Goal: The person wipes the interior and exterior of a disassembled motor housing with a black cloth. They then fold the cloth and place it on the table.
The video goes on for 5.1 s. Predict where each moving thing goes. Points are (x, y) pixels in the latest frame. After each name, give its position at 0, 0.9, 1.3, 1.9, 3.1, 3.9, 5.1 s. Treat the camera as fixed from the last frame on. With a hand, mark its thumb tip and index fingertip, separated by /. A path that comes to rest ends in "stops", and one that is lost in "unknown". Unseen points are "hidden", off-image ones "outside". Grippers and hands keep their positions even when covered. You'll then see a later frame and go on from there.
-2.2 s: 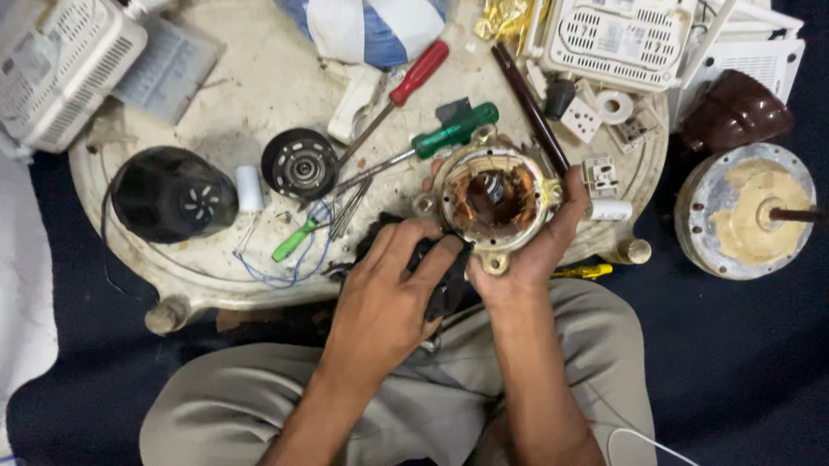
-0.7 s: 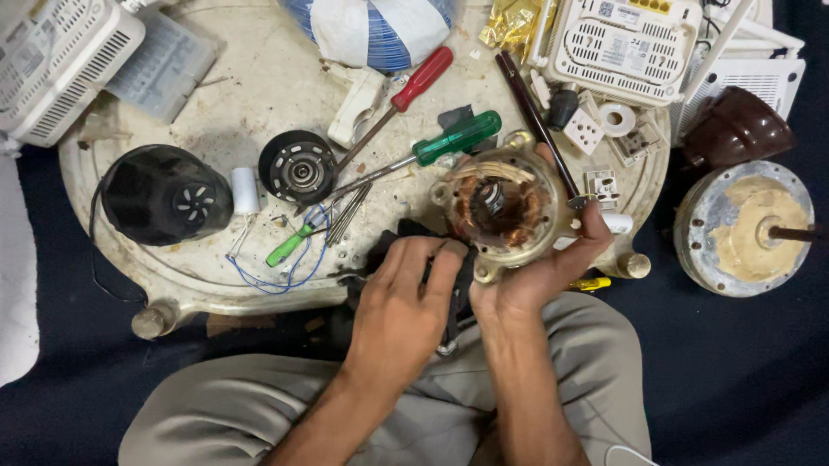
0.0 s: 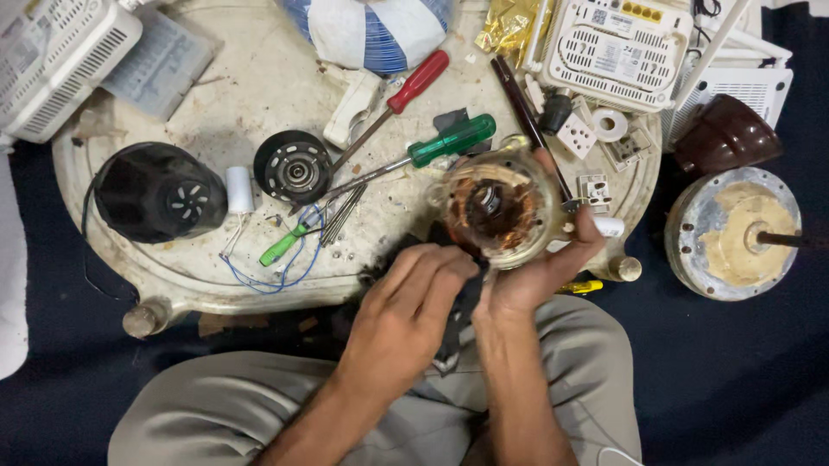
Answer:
motor housing with copper windings: (499, 207) (431, 212) (452, 207) (467, 205) (484, 210) (486, 211) (490, 217)
black cloth: (443, 291) (411, 283) (425, 277) (426, 272) (422, 268) (405, 252) (407, 245)
left hand: (455, 301)/(467, 268) (458, 292)/(475, 250) (453, 301)/(468, 261) (452, 297)/(468, 260) (439, 296)/(445, 233) (461, 290)/(479, 254) (448, 283)/(465, 246)
right hand: (592, 217)/(539, 158) (504, 204)/(453, 165) (528, 209)/(479, 163) (555, 202)/(497, 154) (574, 208)/(518, 154) (579, 213)/(525, 158) (579, 220)/(525, 162)

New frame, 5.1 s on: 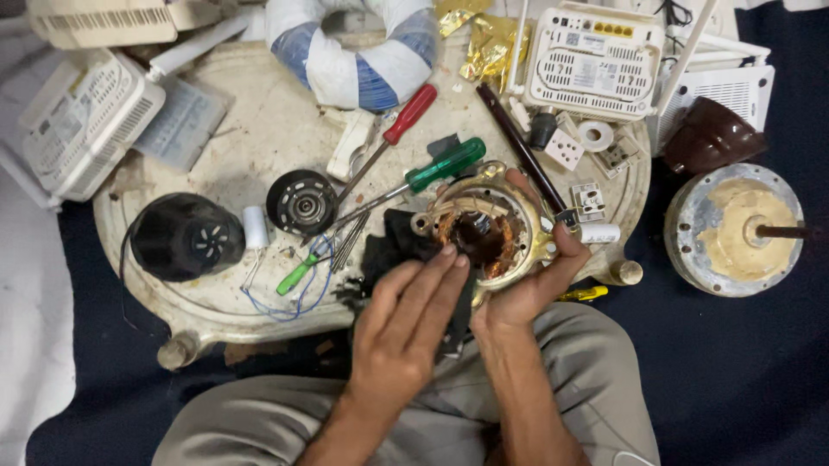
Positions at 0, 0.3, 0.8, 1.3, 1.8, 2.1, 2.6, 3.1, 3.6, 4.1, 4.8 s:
motor housing with copper windings: (482, 233) (484, 233) (493, 233) (488, 232) (485, 237) (487, 237) (484, 237) (486, 239) (489, 243) (477, 251) (485, 247)
black cloth: (404, 265) (398, 264) (399, 302) (427, 288) (437, 295) (437, 304) (434, 297) (445, 305) (421, 293) (406, 282) (398, 285)
left hand: (445, 297)/(457, 262) (442, 294)/(459, 261) (396, 278)/(366, 262) (459, 312)/(459, 281) (454, 314)/(458, 270) (463, 331)/(463, 296) (464, 332)/(473, 296) (466, 327)/(444, 280) (455, 325)/(463, 279) (451, 317)/(457, 281) (440, 329)/(434, 308)
right hand: (565, 229)/(510, 180) (567, 228)/(513, 180) (578, 221)/(518, 172) (574, 222)/(525, 179) (573, 219)/(514, 177) (576, 216)/(526, 171) (570, 219)/(510, 174) (581, 235)/(517, 180) (574, 256)/(518, 207) (555, 277)/(503, 226) (586, 251)/(515, 216)

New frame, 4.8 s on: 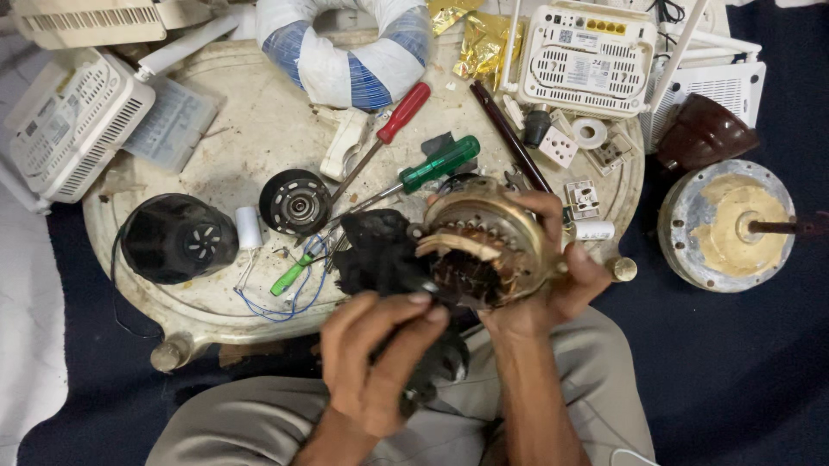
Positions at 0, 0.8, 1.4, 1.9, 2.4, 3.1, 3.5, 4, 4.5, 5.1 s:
motor housing with copper windings: (482, 246) (466, 232) (469, 225) (463, 222) (471, 222) (482, 222) (485, 219) (489, 229) (484, 232) (492, 224)
black cloth: (395, 285) (396, 299) (379, 279) (380, 275) (416, 315) (426, 296) (432, 293) (429, 303) (431, 311) (443, 344)
left hand: (438, 328)/(432, 307) (466, 335)/(477, 304) (440, 320)/(456, 273) (435, 307)/(447, 267) (430, 311)/(396, 282) (455, 323)/(461, 289) (464, 321)/(473, 284) (438, 305)/(432, 271) (430, 280)/(420, 256) (428, 297)/(429, 266)
right hand: (583, 248)/(512, 214) (566, 223)/(533, 198) (559, 201)/(501, 188) (537, 197)/(475, 182) (528, 201)/(465, 181) (542, 208)/(464, 169) (554, 209)/(471, 162) (559, 227)/(480, 163) (541, 239)/(475, 164) (556, 223)/(492, 160)

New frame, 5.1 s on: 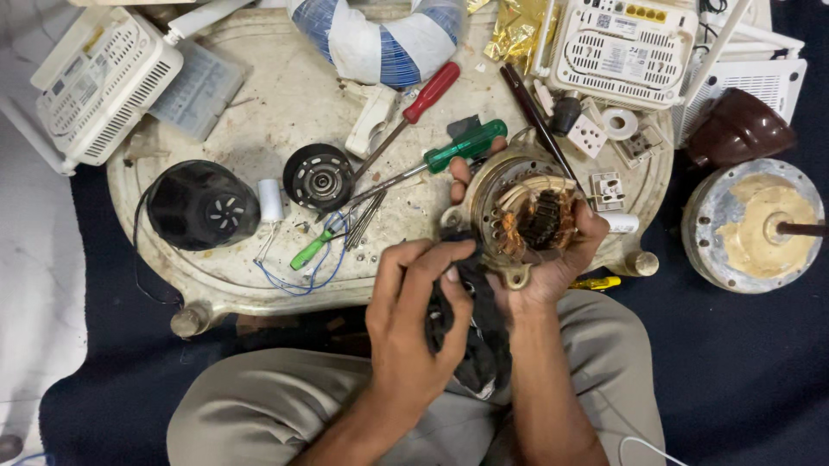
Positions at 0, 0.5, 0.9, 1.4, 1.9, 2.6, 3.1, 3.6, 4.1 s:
motor housing with copper windings: (521, 208) (537, 206) (541, 197) (523, 209) (518, 204) (509, 197) (509, 195) (530, 214) (528, 229)
black cloth: (469, 324) (459, 293) (499, 271) (479, 275) (480, 293) (459, 278) (469, 280) (477, 295) (462, 295)
left hand: (455, 276)/(459, 246) (454, 236)/(433, 211) (502, 276)/(489, 204) (466, 287)/(467, 220) (478, 287)/(471, 242) (445, 266)/(436, 226) (458, 270)/(451, 219) (469, 277)/(462, 239) (446, 287)/(450, 239)
right hand: (590, 209)/(524, 143) (608, 203)/(545, 136) (613, 208)/(546, 137) (591, 212)/(543, 162) (586, 208)/(536, 159) (567, 199)/(502, 154) (573, 188)/(494, 155) (593, 224)/(540, 175) (537, 274)/(548, 172)

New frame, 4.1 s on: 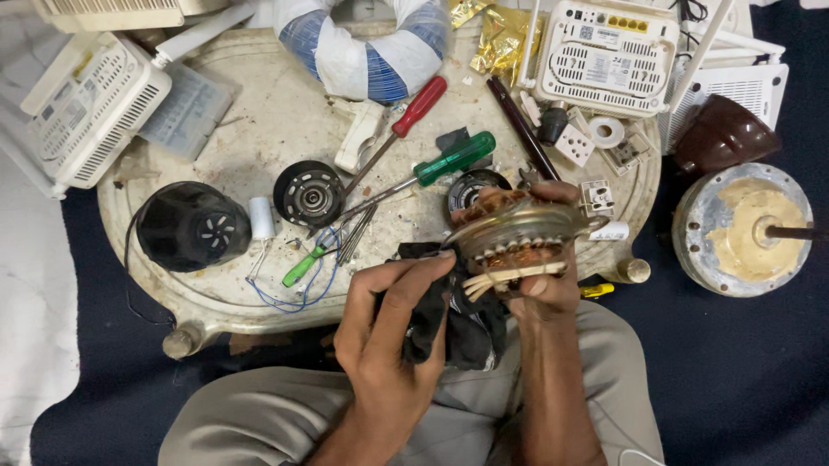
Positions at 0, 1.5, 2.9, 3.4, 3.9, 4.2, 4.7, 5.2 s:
motor housing with copper windings: (516, 241) (503, 222) (448, 233) (455, 234) (459, 238) (462, 235) (441, 240) (460, 227)
black cloth: (451, 311) (388, 255) (375, 245) (391, 260) (387, 267) (384, 253) (366, 232) (388, 258)
left hand: (436, 302)/(437, 256) (375, 256)/(361, 228) (394, 269)/(397, 212) (394, 267)/(402, 212) (381, 244)/(371, 211) (391, 263)/(395, 210) (383, 250)/(384, 211) (386, 251)/(382, 213)
right hand: (526, 287)/(534, 184) (491, 250)/(519, 168) (417, 262)/(442, 191) (419, 264)/(442, 193) (432, 265)/(457, 188) (435, 261)/(460, 184) (409, 271)/(441, 200) (434, 249)/(476, 180)

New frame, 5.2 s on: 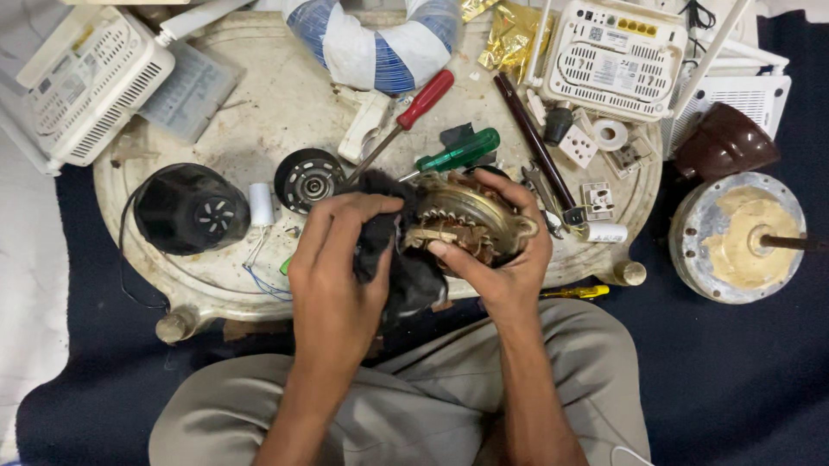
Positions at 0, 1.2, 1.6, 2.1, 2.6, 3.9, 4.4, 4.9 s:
motor housing with copper windings: (462, 224) (476, 222) (493, 217) (496, 213) (493, 209) (504, 200) (489, 206) (500, 198)
black cloth: (391, 252) (419, 269) (432, 264) (437, 266) (426, 257) (433, 284) (428, 251) (439, 253)
left hand: (389, 245)/(388, 206) (408, 258)/(408, 208) (427, 274)/(421, 216) (435, 281)/(426, 215) (423, 282)/(427, 219) (417, 240)/(407, 222) (413, 252)/(409, 187) (427, 266)/(428, 201)
right hand: (436, 245)/(481, 179) (467, 239)/(497, 177) (500, 229)/(513, 182) (509, 219)/(508, 188) (512, 210)/(507, 186) (548, 194)/(532, 176) (509, 209)/(501, 184) (527, 203)/(511, 185)

